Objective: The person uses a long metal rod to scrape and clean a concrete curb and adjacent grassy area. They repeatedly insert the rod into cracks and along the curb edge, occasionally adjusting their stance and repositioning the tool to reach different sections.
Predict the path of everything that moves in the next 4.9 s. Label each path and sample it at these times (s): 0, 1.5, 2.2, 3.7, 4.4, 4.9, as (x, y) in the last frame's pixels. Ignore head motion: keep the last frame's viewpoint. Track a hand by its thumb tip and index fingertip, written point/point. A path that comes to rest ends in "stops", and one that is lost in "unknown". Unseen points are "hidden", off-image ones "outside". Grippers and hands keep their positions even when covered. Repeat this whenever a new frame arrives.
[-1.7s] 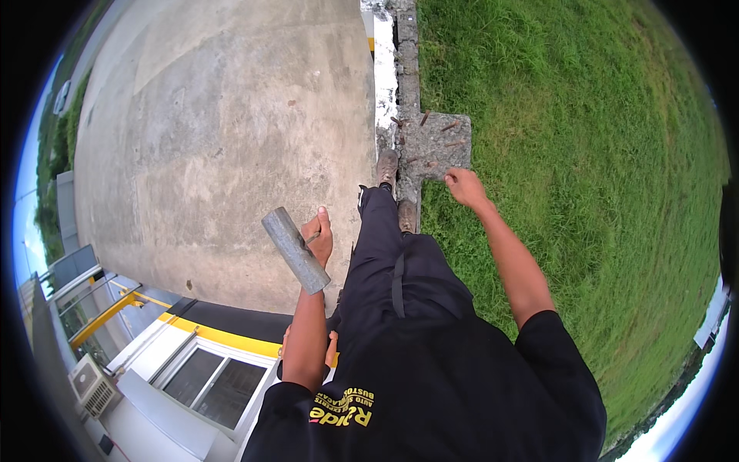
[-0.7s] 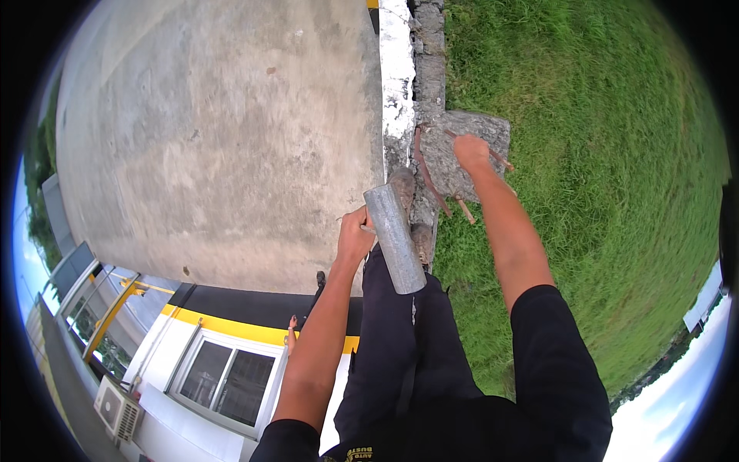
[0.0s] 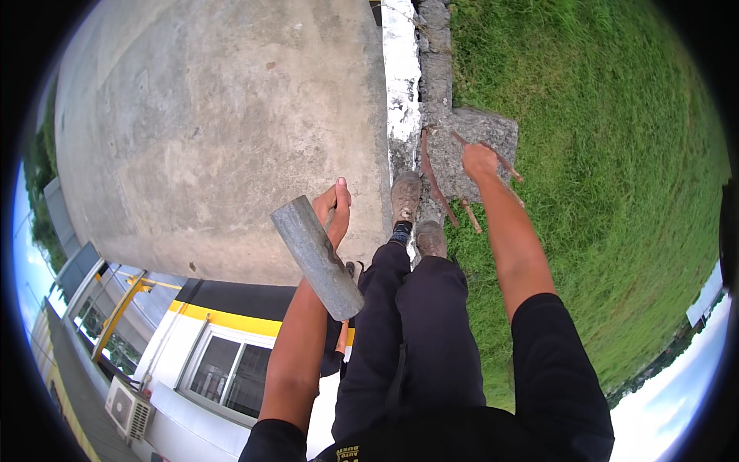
long metal rod with gray pipe T-handle: (328, 231) (315, 111) (424, 21) (534, 121) (644, 71) (626, 114)
left hand: (340, 180)/(343, 207) (351, 72)/(345, 107) outside/(424, 12) (569, 78)/(552, 66) (664, 100)/(664, 93) (691, 145)/(683, 135)
right hand: (471, 155)/(471, 155) (455, 162)/(458, 163) (448, 168)/(464, 162) (499, 85)/(482, 88) (608, 15)/(595, 4) (579, 85)/(581, 86)

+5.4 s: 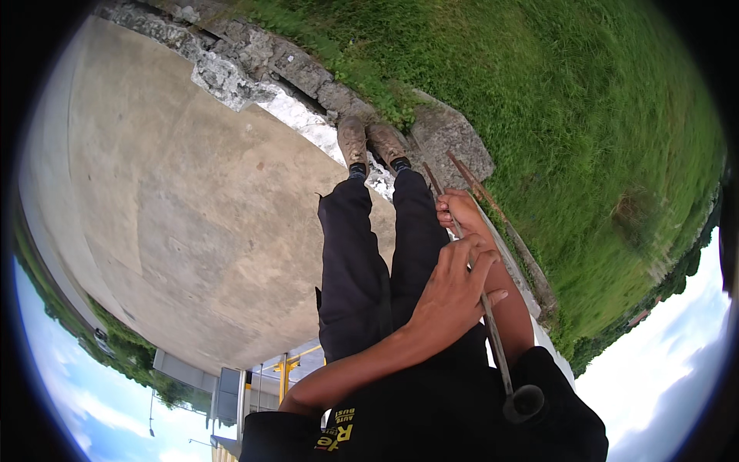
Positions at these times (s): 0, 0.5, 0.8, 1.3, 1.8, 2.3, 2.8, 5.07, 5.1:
long metal rod with gray pipe T-handle: (461, 234) (413, 219) (411, 208) (361, 156) (368, 221) (350, 233) (345, 148) (426, 140) (426, 143)
left hand: (496, 279)/(494, 247) (453, 327)/(435, 294) (454, 286)/(435, 282) (368, 330)/(356, 335) (263, 415)/(248, 414) (253, 443)/(235, 426) (311, 365)/(296, 368) (431, 244)/(419, 252) (433, 250)/(421, 259)
right hand: (439, 198)/(444, 197) (400, 177)/(401, 176) (399, 164)/(402, 167) (361, 87)/(372, 75) (370, 194)/(387, 183) (337, 216)/(349, 205) (350, 93)/(362, 80) (429, 90)/(416, 91) (429, 94)/(416, 94)

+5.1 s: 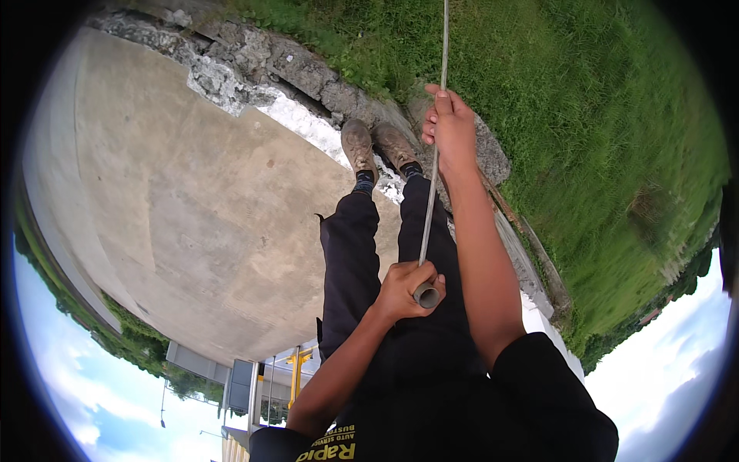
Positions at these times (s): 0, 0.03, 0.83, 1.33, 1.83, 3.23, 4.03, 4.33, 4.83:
long metal rod with gray pipe T-handle: (436, 156) (436, 160) (412, 179) (410, 147) (442, 114) (444, 124) (413, 132) (437, 117) (435, 111)
left hand: (438, 275)/(425, 284) (440, 282)/(426, 292) (430, 204)/(427, 218) (423, 165)/(415, 165) (457, 168)/(441, 177) (438, 154)/(438, 156) (412, 142)/(437, 160) (434, 144)/(434, 156) (420, 141)/(421, 150)
right hand: (440, 94)/(425, 94) (440, 99)/(425, 99) (407, 167)/(407, 172) (404, 132)/(409, 137) (444, 80)/(440, 71) (439, 121)/(442, 121) (421, 169)/(427, 159) (446, 145)/(451, 133) (440, 126)/(450, 126)

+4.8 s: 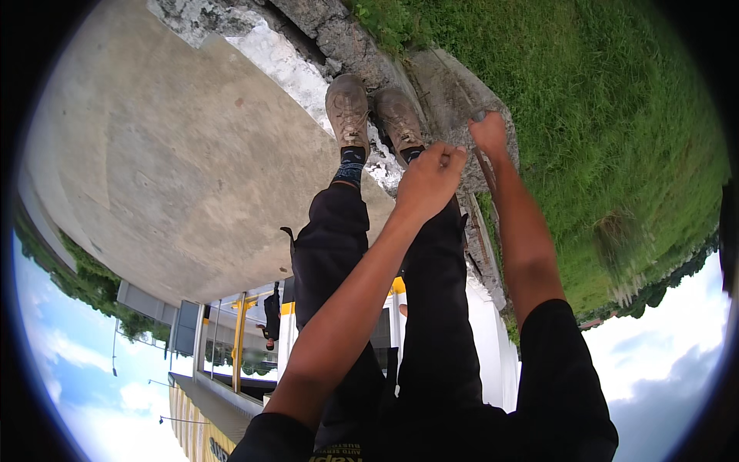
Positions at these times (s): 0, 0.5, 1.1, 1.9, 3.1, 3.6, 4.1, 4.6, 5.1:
long metal rod with gray pipe T-handle: (466, 98) (463, 92) (505, 41) (459, 100) (496, 66) (629, 84) (567, 256) (543, 315) (572, 397)
left hand: (461, 150)/(451, 157) (442, 133)/(447, 142) (438, 124)/(449, 133) (443, 127)/(453, 137) (429, 127)/(444, 135) (401, 137)/(419, 143) (266, 280)/(287, 269) (229, 363)/(243, 339) (193, 333)/(205, 318)
right hand: (468, 120)/(478, 122) (469, 85)/(464, 83) (500, 85)/(509, 70) (465, 125)/(474, 118) (517, 80)/(513, 78) (615, 173)/(632, 139) (575, 302)/(578, 276) (557, 327)/(557, 338) (575, 396)/(570, 409)

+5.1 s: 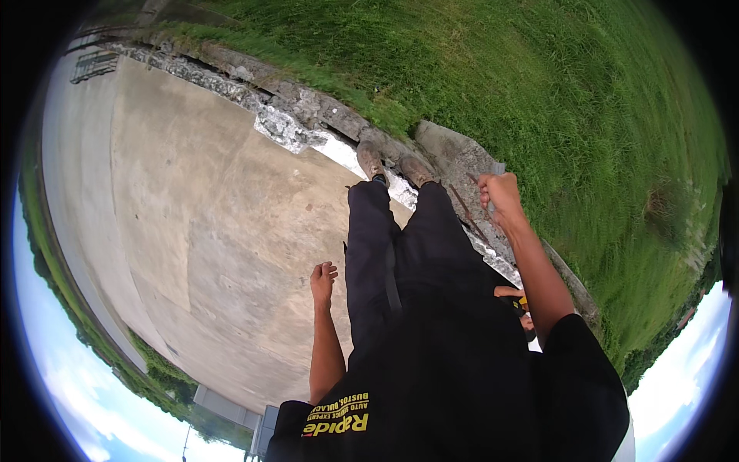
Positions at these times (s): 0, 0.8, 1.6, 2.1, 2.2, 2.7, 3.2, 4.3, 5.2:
long metal rod with gray pipe T-handle: (471, 178) (478, 185) (506, 173) (550, 172) (528, 158) (469, 188) (427, 217) (445, 182) (421, 188)
left hand: (326, 262)/(331, 262) (287, 254)/(293, 254) (413, 208)/(414, 203) (541, 227)/(533, 198) (535, 238)/(521, 195) (453, 215)/(452, 214) (452, 228)/(443, 215) (453, 222)/(444, 224) (433, 221)/(420, 207)
right hand: (480, 182)/(482, 186) (485, 191)/(484, 196) (530, 183)/(535, 188) (554, 237)/(547, 214) (499, 242)/(522, 209) (445, 232)/(437, 219) (423, 198)/(415, 200) (431, 179)/(434, 181) (410, 189)/(414, 194)

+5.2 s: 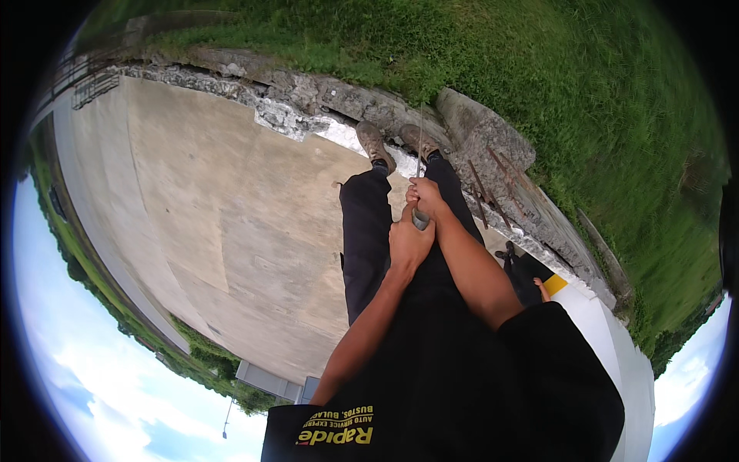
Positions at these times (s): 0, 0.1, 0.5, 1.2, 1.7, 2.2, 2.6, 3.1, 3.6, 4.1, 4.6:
long metal rod with gray pipe T-handle: (418, 179) (416, 178) (436, 118) (437, 123) (439, 104) (430, 152) (441, 143) (432, 124) (425, 99) (418, 158) (381, 118)
left hand: (428, 221)/(414, 204) (429, 224)/(414, 205) (437, 182)/(428, 156) (440, 188)/(430, 156) (435, 172)/(430, 143) (435, 160)/(417, 149) (444, 146)/(433, 137) (462, 151)/(448, 137) (433, 152)/(426, 119) (438, 180)/(419, 159) (419, 137)/(389, 120)
right hand: (410, 178)/(414, 184) (411, 177)/(414, 182) (435, 119)/(433, 117) (441, 124)/(437, 127) (436, 106)/(433, 108) (429, 150)/(428, 154) (436, 144)/(437, 146) (433, 125)/(427, 122) (420, 102)/(424, 90) (419, 163)/(417, 162) (380, 118)/(379, 117)

